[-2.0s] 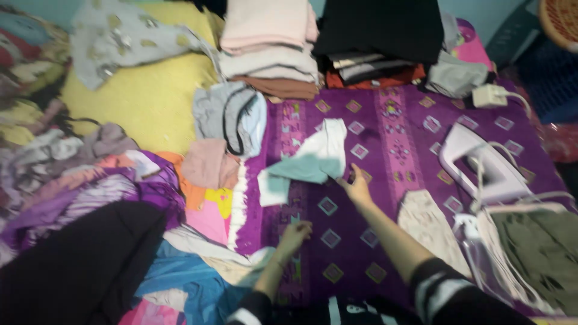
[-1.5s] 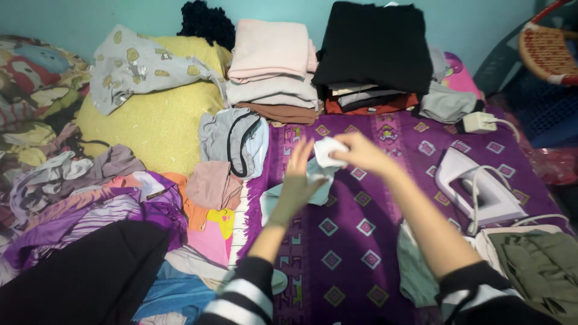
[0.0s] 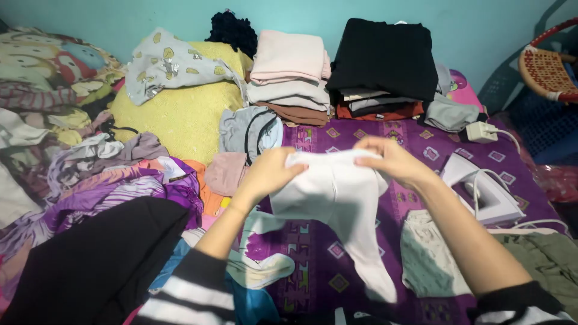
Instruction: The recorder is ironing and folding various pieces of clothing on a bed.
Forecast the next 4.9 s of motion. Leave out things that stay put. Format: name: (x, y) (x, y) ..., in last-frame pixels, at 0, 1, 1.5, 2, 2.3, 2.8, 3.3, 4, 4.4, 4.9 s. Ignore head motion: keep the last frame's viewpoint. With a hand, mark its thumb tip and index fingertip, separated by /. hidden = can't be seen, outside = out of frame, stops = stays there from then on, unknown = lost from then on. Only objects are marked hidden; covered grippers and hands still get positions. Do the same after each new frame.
white baby leggings: (336, 199) (375, 167) (365, 142) (338, 233) (335, 219) (333, 219) (470, 220) (416, 227) stops
white Minnie Mouse shirt: (77, 158) (77, 158) (77, 158) (77, 158) (77, 158) (77, 158) (77, 158) (77, 158) (77, 158) (93, 155)
left hand: (311, 174)/(307, 164) (325, 177)/(340, 183) (322, 135)/(327, 139) (313, 239)/(308, 242) (306, 252)/(302, 248) (323, 239)/(316, 240) (446, 220)/(450, 221) (286, 225)/(292, 226) (150, 162)/(153, 160) (129, 158)/(120, 144)
right hand: (352, 170)/(351, 165) (405, 135)/(403, 125) (427, 110)/(426, 101) (374, 282)/(362, 279) (353, 224)/(344, 218) (344, 237)/(346, 236) (495, 218)/(488, 215) (371, 236)/(369, 227) (277, 204)/(271, 187) (289, 213)/(281, 194)

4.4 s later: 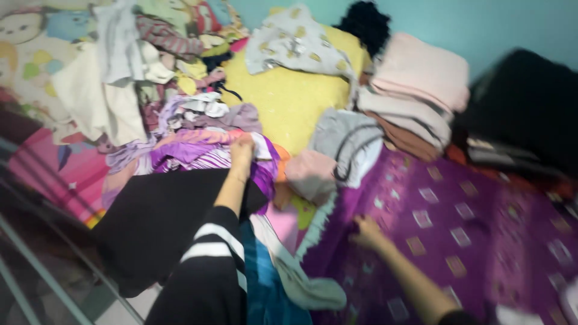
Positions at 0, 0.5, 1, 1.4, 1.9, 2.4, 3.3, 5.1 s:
mauve underwear: (238, 117) (238, 117) (276, 137) (356, 254) (472, 320) (505, 265) (491, 282) (482, 276)
white Minnie Mouse shirt: (201, 107) (212, 114) (270, 160) (333, 209) (389, 241) stops
left hand: (256, 143)/(258, 142) (237, 128)/(236, 112) (256, 138)/(262, 136) (339, 232)/(341, 226) (413, 298)/(414, 283) (434, 206)/(427, 200) (513, 229)/(511, 203) (497, 295)/(496, 283)
right hand: (351, 238)/(352, 217) (355, 249)/(355, 225) (352, 246)/(355, 224) (391, 247)/(382, 235) (550, 294)/(535, 285) outside outside (499, 281)/(492, 277)

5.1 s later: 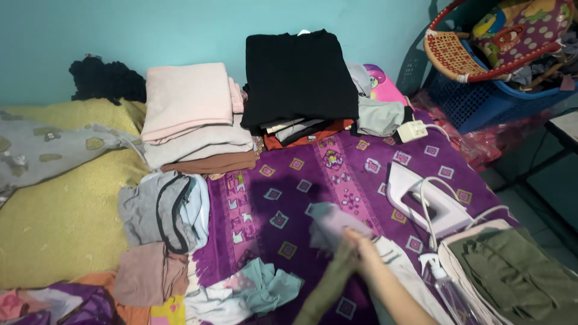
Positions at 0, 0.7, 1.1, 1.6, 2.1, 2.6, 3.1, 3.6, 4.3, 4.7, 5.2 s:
mauve underwear: (339, 227) (379, 122) stops
white Minnie Mouse shirt: (248, 291) (248, 291) (231, 307) outside (257, 276) (253, 283) (264, 278) (274, 288) outside outside outside
left hand: (344, 256)/(342, 239) (233, 300)/(236, 289) outside/(232, 321) outside (126, 314)/(122, 289) (184, 234)/(180, 225) outside outside outside outside outside/(232, 312)
right hand: (348, 224)/(344, 223) (331, 182)/(334, 181) (270, 301)/(264, 281) (326, 233)/(317, 218) (409, 222)/(397, 208) (373, 221)/(366, 211) outside (291, 307)/(285, 300) (289, 294)/(284, 287) (273, 304)/(271, 304) outside/(281, 322)

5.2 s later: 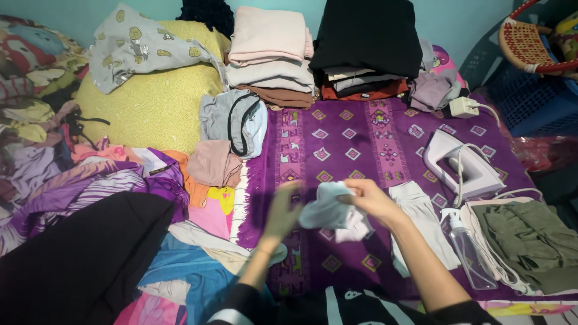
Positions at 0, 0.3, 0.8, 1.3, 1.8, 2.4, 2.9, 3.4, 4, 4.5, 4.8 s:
white Minnie Mouse shirt: (336, 210) (354, 185) (344, 213) (333, 205) (317, 203) (309, 193) (311, 205) (325, 192) (274, 197) (287, 179) (284, 183)
left hand: (300, 203)/(293, 187) (344, 206)/(349, 204) (346, 189)/(331, 154) (319, 173)/(320, 177) (322, 172)/(330, 178) (282, 163)/(301, 153) (310, 193)/(314, 176) (271, 214)/(271, 211) (293, 165)/(287, 173) (311, 186)/(299, 151) (312, 194)/(290, 152)
right hand: (341, 198)/(333, 190) (329, 202)/(326, 196) (334, 177)/(332, 156) (348, 180)/(347, 174) (338, 175)/(344, 154) (341, 214)/(337, 205) (308, 179)/(297, 174) (400, 130)/(396, 128) (316, 180)/(302, 174) (295, 189)/(294, 188) (295, 188)/(285, 196)

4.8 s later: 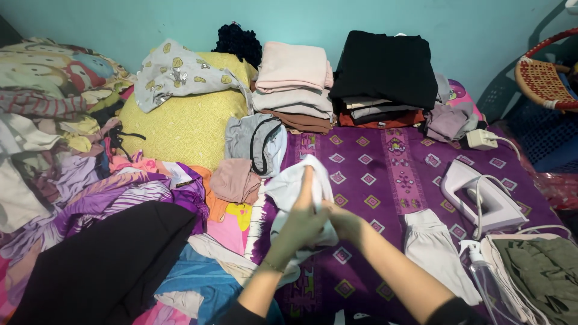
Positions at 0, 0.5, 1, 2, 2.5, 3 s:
white Minnie Mouse shirt: (301, 200) (338, 203) (337, 221) (324, 210) (321, 231) (324, 242)
left hand: (328, 212)/(308, 171) (271, 192)/(280, 199) (292, 195)/(293, 179) (299, 275)/(296, 250) (264, 273)/(264, 266) (302, 193)/(285, 180)
right hand: (311, 205)/(301, 213) (407, 167)/(416, 160) (461, 171)/(464, 166) (377, 233)/(386, 225) (387, 246)/(387, 247) (355, 208)/(360, 197)

